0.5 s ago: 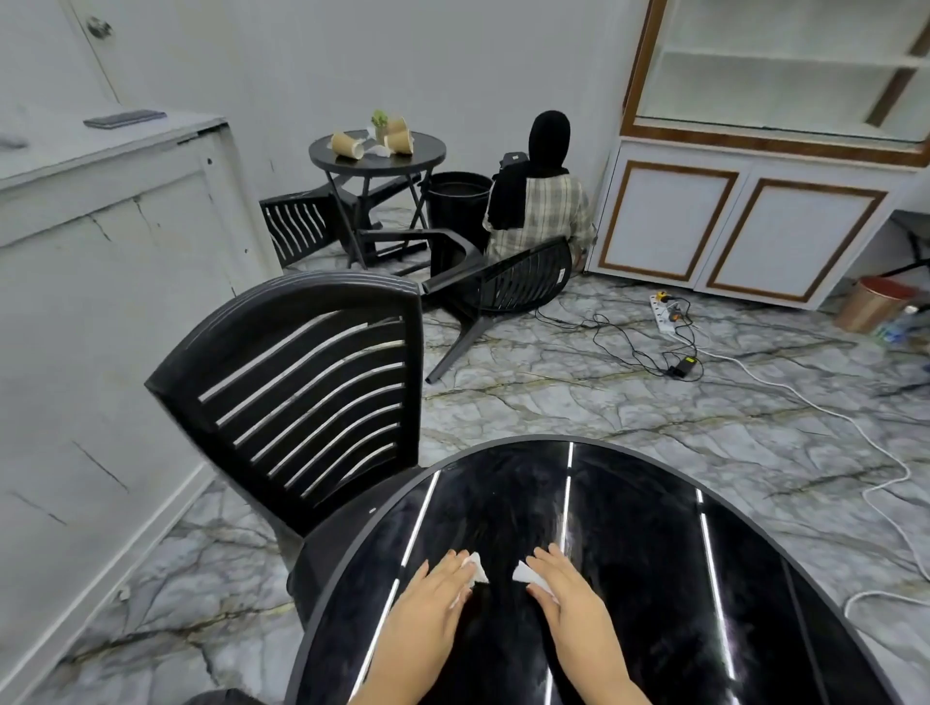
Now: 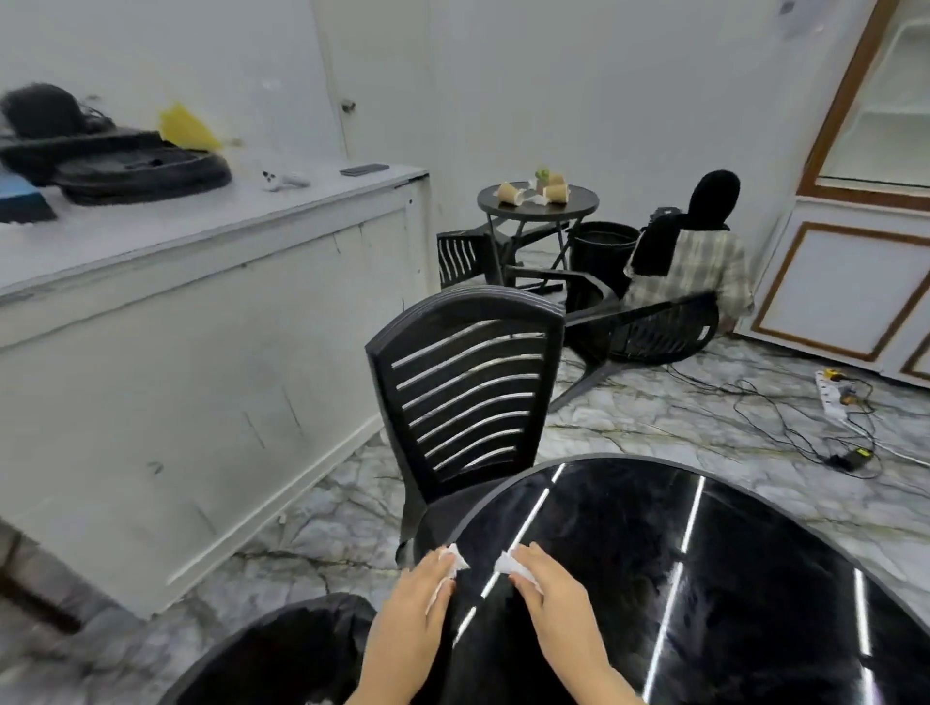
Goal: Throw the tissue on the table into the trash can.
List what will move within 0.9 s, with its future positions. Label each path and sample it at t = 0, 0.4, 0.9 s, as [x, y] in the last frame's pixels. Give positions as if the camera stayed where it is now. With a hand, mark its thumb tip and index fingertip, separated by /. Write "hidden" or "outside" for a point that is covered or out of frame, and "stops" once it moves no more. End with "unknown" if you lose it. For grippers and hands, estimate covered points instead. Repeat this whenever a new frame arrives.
crumpled white tissue: [453, 561] [244, 661] outside
crumpled white tissue: [513, 567] [321, 639] outside
left hand: [462, 582]/[468, 551] [246, 676]/[254, 639] outside
right hand: [505, 567]/[503, 552] [322, 655]/[310, 632] outside

